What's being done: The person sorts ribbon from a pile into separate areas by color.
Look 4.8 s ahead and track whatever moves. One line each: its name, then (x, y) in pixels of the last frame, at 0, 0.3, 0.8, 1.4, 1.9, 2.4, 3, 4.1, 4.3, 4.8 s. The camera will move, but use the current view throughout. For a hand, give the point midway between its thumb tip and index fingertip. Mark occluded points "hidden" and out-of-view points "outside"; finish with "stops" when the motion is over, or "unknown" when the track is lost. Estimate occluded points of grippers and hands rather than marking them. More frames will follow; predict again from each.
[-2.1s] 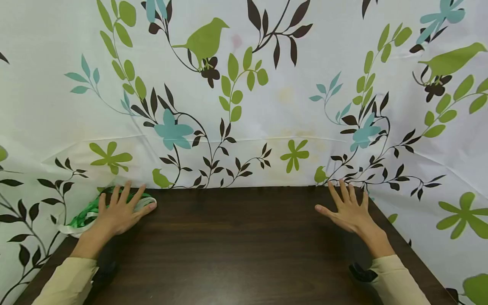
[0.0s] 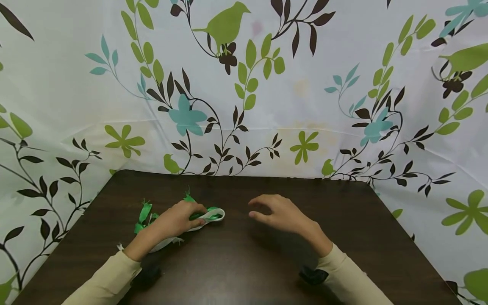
white ribbon: (213, 216) (229, 229) (232, 236) (232, 235) (235, 235) (238, 233) (236, 232) (233, 225) (231, 223) (240, 209)
white ribbon: (164, 244) (177, 255) (181, 257) (184, 255) (189, 257) hidden hidden (205, 256) stops
long green ribbon: (195, 213) (213, 225) (221, 226) (226, 226) (223, 227) (212, 227) stops
green ribbon: (146, 221) (160, 229) (164, 232) (163, 231) (164, 233) (209, 248) stops
left hand: (202, 222) (218, 235) (223, 239) (218, 242) (226, 233) (233, 238) (231, 234) (224, 231) (220, 229) (215, 222)
right hand: (247, 212) (237, 226) (237, 235) (240, 231) (240, 230) (239, 231) (240, 233) (239, 227) (240, 224) (258, 208)

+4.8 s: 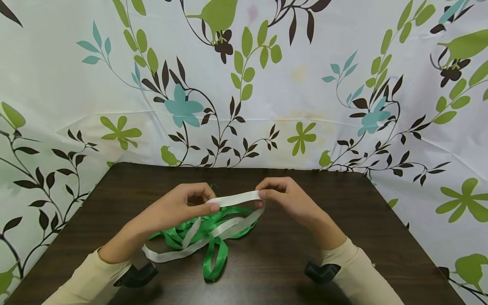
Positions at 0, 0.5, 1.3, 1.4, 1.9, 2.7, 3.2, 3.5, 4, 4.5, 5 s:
white ribbon: (236, 198) (244, 186) (247, 175) (247, 172) (243, 170) (232, 171) (233, 174) (236, 178) (236, 182) stops
left hand: (212, 211) (203, 197) (183, 175) (180, 173) (161, 167) (139, 166) (144, 171) (150, 172) (154, 175) (153, 171) (175, 169)
right hand: (255, 197) (277, 182) (300, 174) (301, 173) (305, 172) (314, 175) (319, 174) (320, 177) (318, 181) (325, 176) (304, 174)

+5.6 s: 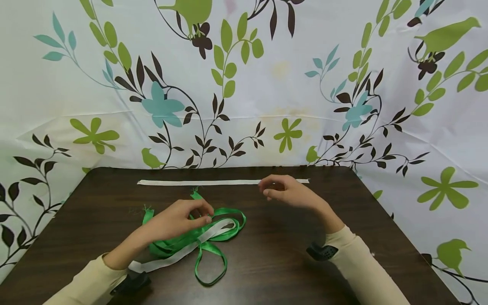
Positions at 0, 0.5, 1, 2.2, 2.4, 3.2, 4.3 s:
white ribbon: (190, 247) (190, 247) (191, 251) (206, 253) (215, 247) (221, 226) (223, 181)
left hand: (208, 221) (203, 239) (202, 246) (213, 249) (215, 249) (205, 232) (171, 187)
right hand: (260, 192) (238, 212) (235, 219) (225, 238) (230, 244) (239, 228) (285, 177)

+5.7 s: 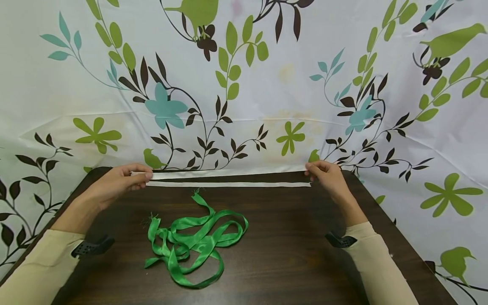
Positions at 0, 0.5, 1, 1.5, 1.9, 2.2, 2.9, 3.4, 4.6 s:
left hand: (145, 176) (141, 180) (141, 177) (142, 176) (144, 177) (144, 176) (144, 163) (177, 175) (198, 239)
right hand: (306, 168) (305, 171) (306, 174) (305, 178) (306, 180) (306, 180) (298, 170) (276, 176) (238, 220)

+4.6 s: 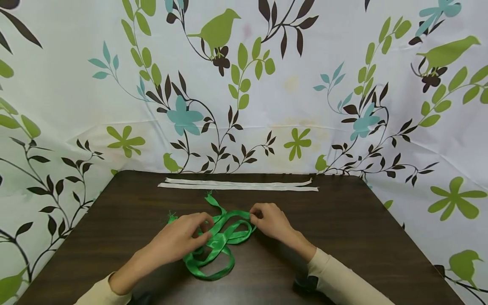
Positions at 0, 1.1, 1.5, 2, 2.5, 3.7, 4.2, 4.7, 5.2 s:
long green ribbon: (226, 217) (237, 225) (237, 226) (244, 219) (244, 210) (239, 190) (240, 183) (240, 179) (241, 179)
left hand: (211, 233) (232, 228) (233, 228) (229, 228) (221, 221) (173, 194) (166, 181) (157, 176) (154, 175)
right hand: (248, 219) (240, 228) (241, 229) (253, 218) (264, 207) (298, 195) (308, 192) (318, 187) (323, 184)

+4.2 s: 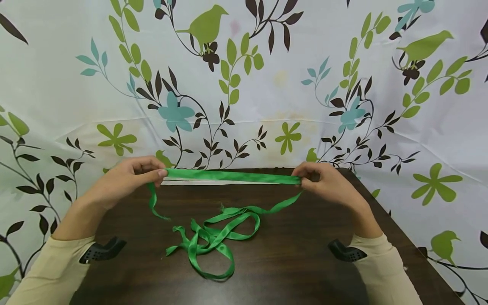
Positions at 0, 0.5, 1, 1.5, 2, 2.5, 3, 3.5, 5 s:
long green ribbon: (233, 176) (233, 173) (234, 173) (231, 178) (232, 181) (232, 186) (233, 191) (233, 199) (230, 198)
left hand: (159, 176) (150, 171) (147, 170) (136, 173) (130, 173) (125, 177) (121, 185) (115, 194) unknown
right hand: (298, 181) (307, 177) (313, 174) (317, 177) (327, 186) (335, 188) (341, 191) (346, 198) (345, 192)

